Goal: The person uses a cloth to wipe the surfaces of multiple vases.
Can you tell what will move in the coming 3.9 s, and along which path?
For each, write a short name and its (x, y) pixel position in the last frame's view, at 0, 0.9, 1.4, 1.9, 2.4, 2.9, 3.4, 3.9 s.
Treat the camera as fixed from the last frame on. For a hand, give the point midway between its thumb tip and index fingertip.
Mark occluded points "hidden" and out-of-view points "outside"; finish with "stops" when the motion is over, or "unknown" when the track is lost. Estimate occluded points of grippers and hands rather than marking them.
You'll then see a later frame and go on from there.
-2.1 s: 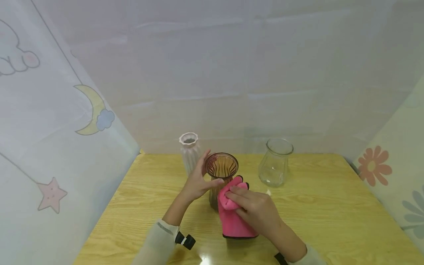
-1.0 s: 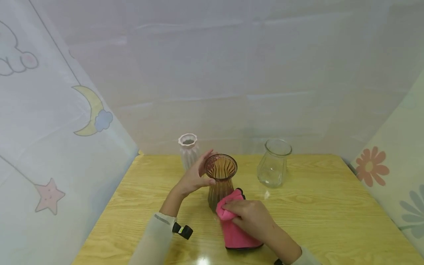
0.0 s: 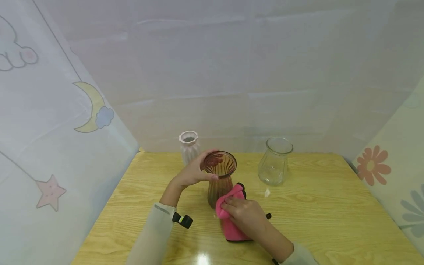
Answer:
pink cloth with black trim: (233, 215) (230, 199) (235, 219) (235, 199) (234, 208) (238, 217) (234, 199) (235, 214)
right hand: (228, 209) (228, 190) (228, 214) (233, 193) (232, 202) (232, 208) (231, 190) (230, 208)

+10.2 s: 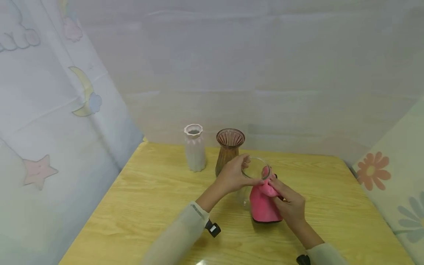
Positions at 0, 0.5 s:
clear glass vase: (251, 184) (231, 188)
pink cloth with black trim: (265, 199) (246, 205)
left hand: (262, 168) (243, 175)
right hand: (276, 187) (256, 194)

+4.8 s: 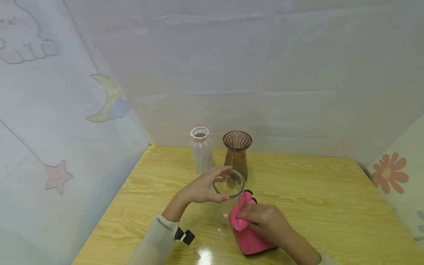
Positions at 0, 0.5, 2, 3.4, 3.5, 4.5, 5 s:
pink cloth with black trim: (250, 227) (252, 217) (252, 210) (253, 211) (253, 210) (256, 227) (250, 213)
right hand: (243, 220) (250, 211) (252, 205) (252, 206) (251, 205) (250, 217) (249, 207)

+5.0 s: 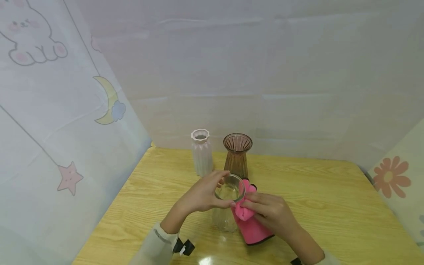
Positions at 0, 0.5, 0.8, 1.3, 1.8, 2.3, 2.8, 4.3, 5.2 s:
pink cloth with black trim: (250, 216) (254, 234) (257, 232) (252, 216) (254, 232) (253, 215) (248, 219) (249, 219) (251, 212)
right hand: (249, 209) (247, 224) (250, 221) (251, 209) (247, 224) (252, 210) (246, 213) (246, 214) (250, 208)

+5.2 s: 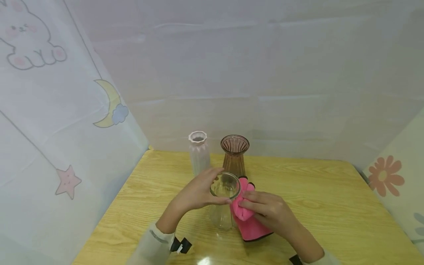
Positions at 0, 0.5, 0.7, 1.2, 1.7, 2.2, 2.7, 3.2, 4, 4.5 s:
pink cloth with black trim: (248, 212) (247, 220) (250, 227) (251, 219) (247, 215) (250, 230) (251, 215) (247, 219) (253, 218) (248, 216)
right hand: (248, 208) (243, 213) (243, 220) (246, 212) (245, 208) (244, 222) (249, 210) (245, 213) (253, 213) (247, 212)

